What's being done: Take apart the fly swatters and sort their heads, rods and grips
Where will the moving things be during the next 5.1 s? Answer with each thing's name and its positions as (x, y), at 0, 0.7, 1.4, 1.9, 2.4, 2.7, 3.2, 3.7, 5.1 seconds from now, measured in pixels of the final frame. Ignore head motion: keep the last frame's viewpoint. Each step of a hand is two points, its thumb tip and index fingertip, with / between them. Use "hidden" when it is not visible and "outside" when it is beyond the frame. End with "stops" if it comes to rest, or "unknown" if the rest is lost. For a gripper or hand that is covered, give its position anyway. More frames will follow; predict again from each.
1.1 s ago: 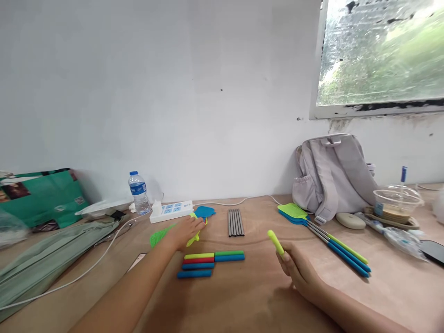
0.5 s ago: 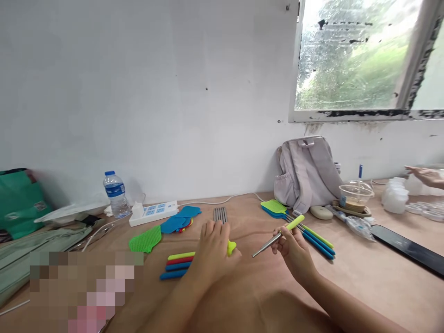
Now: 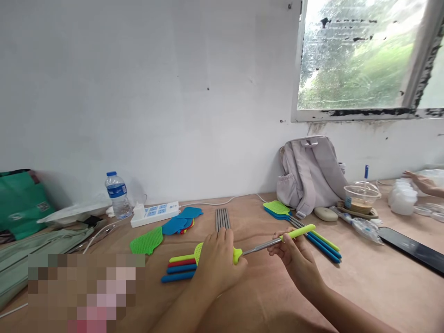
yellow-green swatter head: (208, 253) (206, 250) (205, 267) (204, 277) (199, 269) (179, 248) (185, 240) (275, 208) (273, 207)
metal rod with yellow-green grip: (283, 239) (283, 239) (286, 263) (287, 269) (287, 273) (274, 252) (264, 255) (312, 227) (309, 228)
left hand: (237, 256)/(235, 250) (234, 256)/(232, 248) (244, 269)/(240, 256) (249, 280)/(241, 265) (247, 274)/(241, 260) (223, 253)/(223, 246) (224, 250)/(233, 236) (188, 214)/(188, 203) (210, 260)/(216, 262)
right hand: (286, 236)/(285, 235) (284, 238)/(284, 237) (285, 253)/(280, 261) (286, 260)/(283, 270) (286, 265)/(282, 276) (293, 256)/(288, 248) (274, 263)/(261, 258) (321, 225)/(318, 233) (235, 230)/(230, 234)

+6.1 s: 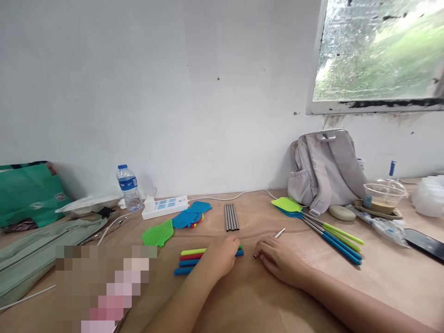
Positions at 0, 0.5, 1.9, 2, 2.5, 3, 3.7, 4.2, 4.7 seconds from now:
blue grip: (237, 253) (246, 258) hidden hidden (267, 258) (248, 259) (250, 263) (307, 237) (311, 215)
metal rod: (271, 241) (272, 246) (288, 250) hidden hidden hidden hidden (290, 232) (287, 233)
blue swatter head: (185, 218) (185, 218) (185, 218) (185, 218) (185, 218) (187, 216) (190, 216) (258, 256) (272, 280)
left hand: (231, 255)/(237, 254) (239, 258)/(241, 259) (266, 277)/(272, 259) (270, 285)/(277, 263) (264, 267)/(268, 257) (180, 226)/(188, 215) (189, 212)/(193, 205) (244, 233)/(246, 230) (286, 303)/(264, 256)
right hand: (266, 257)/(258, 259) (259, 257)/(255, 258) (265, 271)/(263, 261) (263, 276)/(262, 264) (260, 267)/(259, 264) (257, 265)/(258, 265) (259, 269)/(258, 264) (281, 222)/(288, 232) (287, 214)/(288, 225)

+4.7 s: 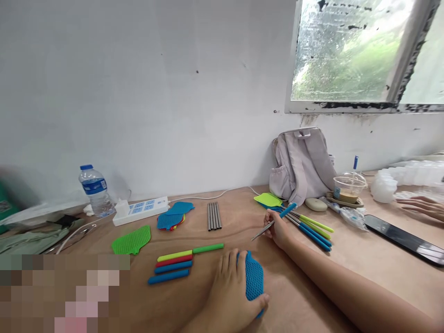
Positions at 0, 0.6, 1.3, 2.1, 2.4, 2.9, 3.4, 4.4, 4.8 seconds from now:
blue grip: (287, 210) (278, 211) (276, 214) (279, 221) (281, 221) (267, 218) (268, 228) (279, 251) (314, 214)
metal rod: (264, 229) (260, 236) (261, 243) (260, 247) (261, 248) (253, 242) (253, 253) (258, 267) (295, 206)
blue swatter head: (251, 277) (252, 280) (247, 286) (242, 290) (242, 291) (235, 287) (227, 294) (218, 302) (266, 195)
left hand: (265, 299)/(245, 254) (264, 299)/(245, 259) (256, 302)/(249, 270) (257, 298)/(246, 263) (258, 300)/(246, 263) (248, 284)/(242, 261) (251, 294)/(242, 269) (212, 312)/(215, 287) (189, 255)/(192, 252)
right hand: (267, 210)/(268, 221) (260, 216)/(264, 225) (259, 221)/(261, 228) (260, 234)/(261, 235) (262, 235)/(261, 236) (257, 221)/(260, 220) (265, 220)/(270, 223) (281, 257)/(272, 256) (307, 215)/(305, 213)

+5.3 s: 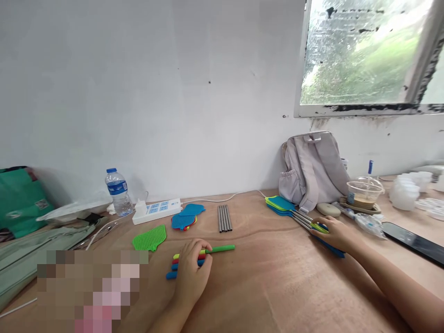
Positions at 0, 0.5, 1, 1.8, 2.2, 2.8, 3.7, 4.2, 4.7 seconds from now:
blue grip: (322, 225) hidden hidden (334, 240) stops
green grip: (221, 249) (221, 249) (221, 249) (228, 250) (230, 262) (231, 263) (239, 264) (242, 274) (252, 294)
metal rod: (229, 217) (229, 217) (229, 217) (229, 217) (230, 217) (266, 250) (269, 255) (281, 255) (287, 279)
left hand: (205, 256)/(210, 256) (205, 256)/(210, 256) (204, 256)/(209, 256) (217, 261)/(231, 250) (221, 266)/(233, 255) (225, 267)/(230, 267) (234, 271)/(238, 270) (237, 282)/(243, 275) (249, 303)/(249, 296)
right hand: (310, 231)/(311, 224) (304, 233)/(307, 230) (305, 228)/(302, 224) (239, 231)/(231, 231) (238, 228)/(232, 232) (259, 262)/(253, 266) (262, 257)/(252, 257) (262, 278)/(252, 264) (255, 298)/(251, 290)

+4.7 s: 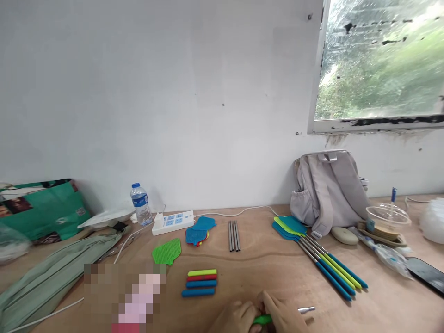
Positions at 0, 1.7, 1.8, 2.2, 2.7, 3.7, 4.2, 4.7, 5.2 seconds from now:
green grip: (262, 320) (277, 318) (281, 318) (287, 316) (299, 301) (314, 312) (315, 314) (314, 315) (324, 323)
metal rod: (297, 313) (289, 286) (289, 284) (293, 278) (282, 268) (275, 265) (277, 265) (280, 269) (284, 274)
green swatter head: (166, 252) (174, 244) (174, 244) (164, 234) (232, 226) (251, 235) (252, 237) (255, 236) (255, 240)
left hand: (259, 328)/(259, 321) (177, 251)/(174, 248) (178, 250)/(177, 244) (168, 243)/(168, 243) (231, 229)/(227, 235) (259, 243)/(254, 239) (261, 245)/(258, 242) (266, 247)/(263, 246) (268, 254)/(265, 253)
right hand: (265, 324)/(261, 314) (272, 317)/(270, 320) (275, 314)/(273, 318) (283, 296)/(274, 297) (288, 285)/(282, 285) (294, 290)/(286, 289) (294, 293)/(286, 292) (293, 297)/(285, 296) (291, 297)/(288, 294)

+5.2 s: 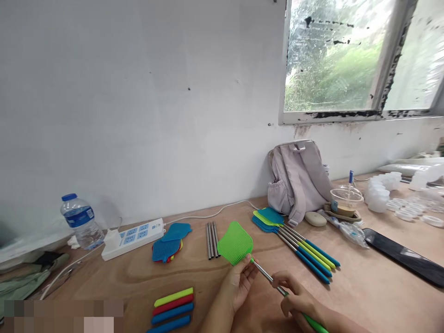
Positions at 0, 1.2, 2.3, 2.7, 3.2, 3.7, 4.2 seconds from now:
green grip: (312, 322) (317, 243) (324, 254) stops
metal rod: (268, 276) (293, 226) (296, 234) stops
green swatter head: (235, 243) (264, 206) (271, 217) stops
blue grip: (170, 326) (170, 326) (170, 326) (169, 330) outside (230, 324) outside
metal rod: (216, 238) (216, 238) (214, 242) (217, 242) (243, 311) (266, 312) (274, 331)
left hand: (250, 256)/(247, 256) (254, 281)/(261, 280) (151, 310)/(159, 309) (158, 329)/(171, 327) outside/(192, 332) (226, 326)/(237, 316) outside
right hand: (277, 299)/(273, 295) (310, 244)/(308, 240) (224, 251)/(219, 255) (228, 258)/(223, 263) (248, 325)/(238, 332) (249, 308)/(237, 307) outside/(235, 331)

